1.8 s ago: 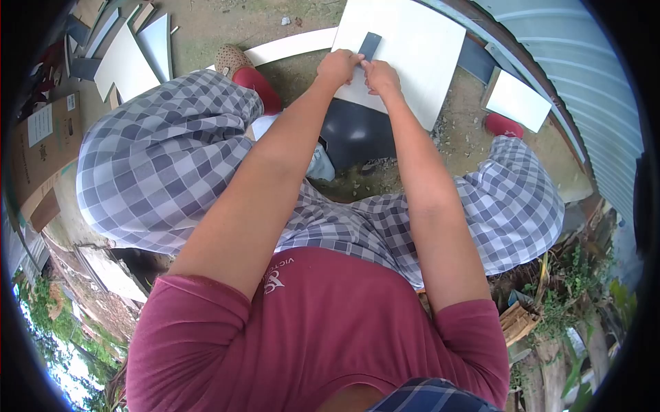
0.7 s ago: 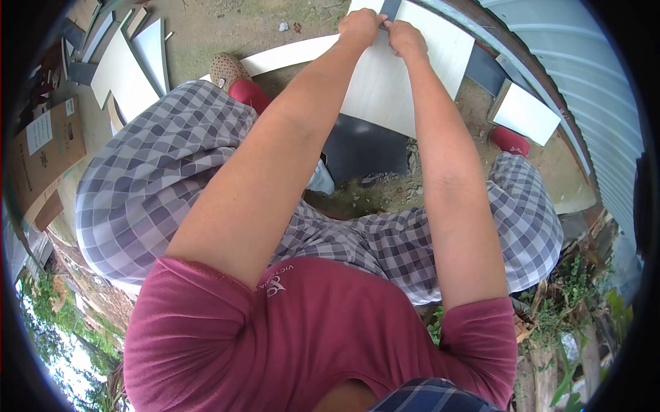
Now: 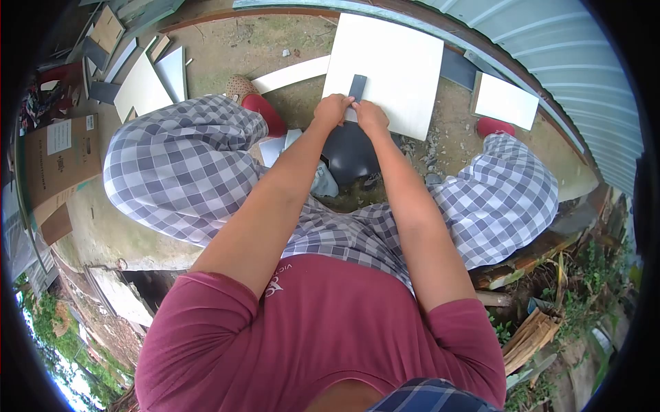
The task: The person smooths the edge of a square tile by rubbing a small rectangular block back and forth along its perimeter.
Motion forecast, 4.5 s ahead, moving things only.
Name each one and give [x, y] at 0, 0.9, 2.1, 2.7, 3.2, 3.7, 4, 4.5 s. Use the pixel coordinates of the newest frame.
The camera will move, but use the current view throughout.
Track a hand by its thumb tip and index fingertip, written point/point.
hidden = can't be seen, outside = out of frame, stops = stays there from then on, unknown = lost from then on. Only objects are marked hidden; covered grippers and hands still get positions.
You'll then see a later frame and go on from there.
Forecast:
small dark gray rectangular block: [357, 89] [350, 98] [350, 67] [358, 28] [364, 28] [355, 67] [350, 83] [345, 95]
left hand: [352, 98]/[348, 107] [345, 107]/[340, 116] [344, 75]/[338, 88] [356, 34]/[348, 46] [360, 35]/[352, 48] [352, 75]/[346, 91] [346, 92]/[342, 105] [340, 105]/[335, 117]
right hand: [354, 103]/[361, 108] [344, 113]/[351, 121] [345, 81]/[350, 94] [355, 38]/[357, 53] [361, 39]/[367, 48] [352, 80]/[360, 90] [347, 98]/[354, 101] [342, 110]/[350, 114]

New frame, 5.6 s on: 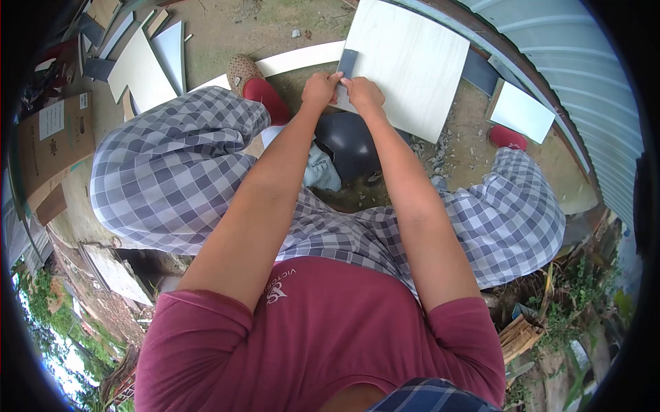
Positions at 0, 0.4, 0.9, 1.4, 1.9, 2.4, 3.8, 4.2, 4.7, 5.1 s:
small dark gray rectangular block: [346, 65] [358, 30] [371, 8] [369, 33] [359, 81] [355, 88] [370, 27] [380, 15] [384, 50] [375, 94]
left hand: [342, 74]/[335, 89] [355, 39]/[345, 55] [367, 12]/[360, 25] [365, 40]/[356, 59] [354, 90]/[345, 106] [351, 99]/[339, 114] [366, 34]/[355, 51] [376, 11]/[366, 26] [381, 59]/[371, 75] [373, 103]/[366, 119]
right hand: [343, 80]/[353, 91] [353, 47]/[364, 57] [367, 18]/[376, 27] [365, 45]/[373, 54] [355, 95]/[363, 100] [352, 104]/[361, 108] [367, 40]/[373, 55] [380, 18]/[385, 32] [380, 65]/[386, 72] [373, 109]/[380, 114]

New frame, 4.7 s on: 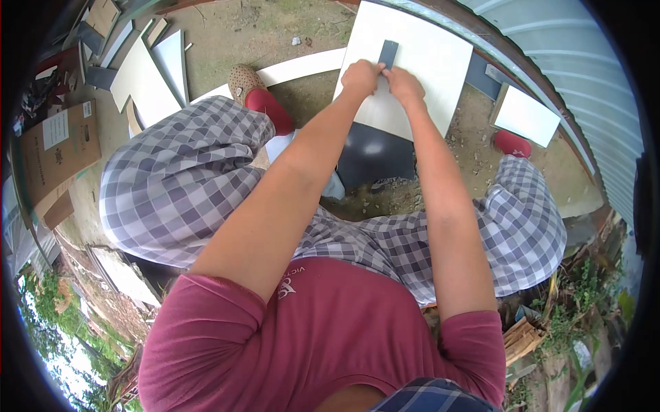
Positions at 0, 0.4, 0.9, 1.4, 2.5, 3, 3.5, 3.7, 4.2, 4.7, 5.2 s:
small dark gray rectangular block: [387, 56] [379, 100] [370, 102] [378, 82] [394, 23] [398, 50] [390, 106] [388, 107] [387, 82] [397, 43] [402, 27]
left hand: [383, 65]/[374, 82] [376, 110]/[369, 127] [366, 112]/[357, 127] [373, 93]/[366, 111] [390, 19]/[381, 31] [394, 59]/[384, 75] [384, 117]/[375, 130] [383, 117]/[374, 130] [382, 91]/[375, 108] [393, 51]/[383, 66] [399, 33]/[390, 49]
right hand: [383, 71]/[389, 77] [377, 116]/[384, 120] [368, 118]/[375, 123] [375, 98]/[384, 106] [394, 26]/[400, 39] [394, 65]/[400, 69] [384, 122]/[391, 125] [383, 122]/[389, 125] [384, 97]/[391, 104] [394, 57]/[397, 66] [399, 37]/[403, 49]

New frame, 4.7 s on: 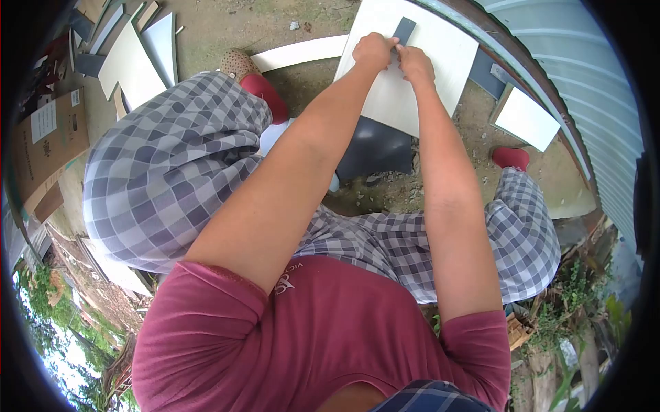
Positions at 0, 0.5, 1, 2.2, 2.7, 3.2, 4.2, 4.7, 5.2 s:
small dark gray rectangular block: [402, 33] [408, 16] [407, 54] [393, 86] [405, 47] [418, 22] [413, 84] [405, 103] [399, 96]
left hand: [397, 41]/[386, 55] [404, 23]/[394, 38] [402, 64]/[390, 78] [386, 95]/[377, 111] [399, 56]/[388, 71] [413, 23]/[401, 36] [406, 94]/[392, 106] [399, 115]/[387, 129] [393, 107]/[382, 124]
right hand: [398, 47]/[399, 57] [403, 27]/[407, 39] [402, 68]/[406, 73] [384, 100]/[390, 104] [398, 62]/[399, 74] [413, 28]/[412, 41] [406, 98]/[409, 105] [398, 118]/[402, 123] [392, 113]/[397, 118]

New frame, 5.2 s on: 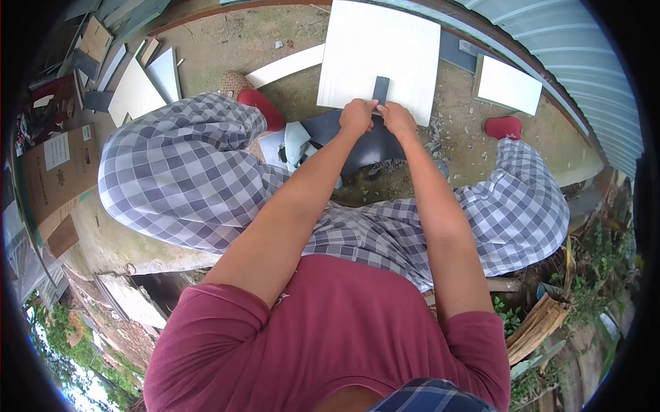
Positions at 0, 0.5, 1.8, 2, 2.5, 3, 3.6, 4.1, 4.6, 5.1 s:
small dark gray rectangular block: [381, 91] [383, 66] [394, 25] [401, 46] [398, 97] [390, 96] [393, 71] [403, 33] [403, 31] [405, 77]
left hand: [376, 101]/[370, 119] [379, 75]/[373, 93] [390, 33]/[382, 46] [394, 54]/[387, 66] [393, 106]/[384, 121] [388, 107]/[380, 123] [391, 81]/[385, 97] [401, 38]/[397, 53] [401, 35]/[395, 49] [403, 85]/[393, 100]
right hand: [378, 108]/[384, 113] [381, 83]/[387, 92] [391, 35]/[398, 46] [398, 57]/[404, 68] [396, 112]/[400, 119] [388, 112]/[393, 118] [391, 86]/[394, 95] [403, 43]/[410, 55] [401, 39]/[409, 52] [401, 91]/[408, 105]

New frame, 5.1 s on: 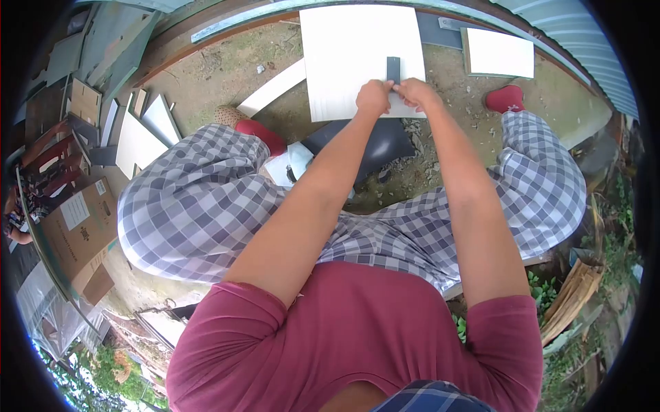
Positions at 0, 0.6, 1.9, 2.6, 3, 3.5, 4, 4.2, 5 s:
small dark gray rectangular block: [393, 71] [390, 91] [382, 19] [397, 51] [399, 91] [390, 85] [390, 53] [388, 33] [396, 27]
left hand: [392, 80]/[386, 97] [390, 102]/[385, 119] [383, 28]/[385, 46] [396, 62]/[393, 78] [398, 102]/[395, 119] [390, 97]/[388, 113] [388, 63]/[387, 80] [387, 42]/[388, 60] [396, 36]/[392, 52]
right hand: [392, 85]/[403, 98] [391, 106]/[399, 117] [388, 29]/[394, 42] [400, 63]/[407, 77] [402, 105]/[406, 117] [395, 99]/[400, 105] [394, 65]/[398, 73] [393, 46]/[398, 55] [401, 38]/[405, 50]

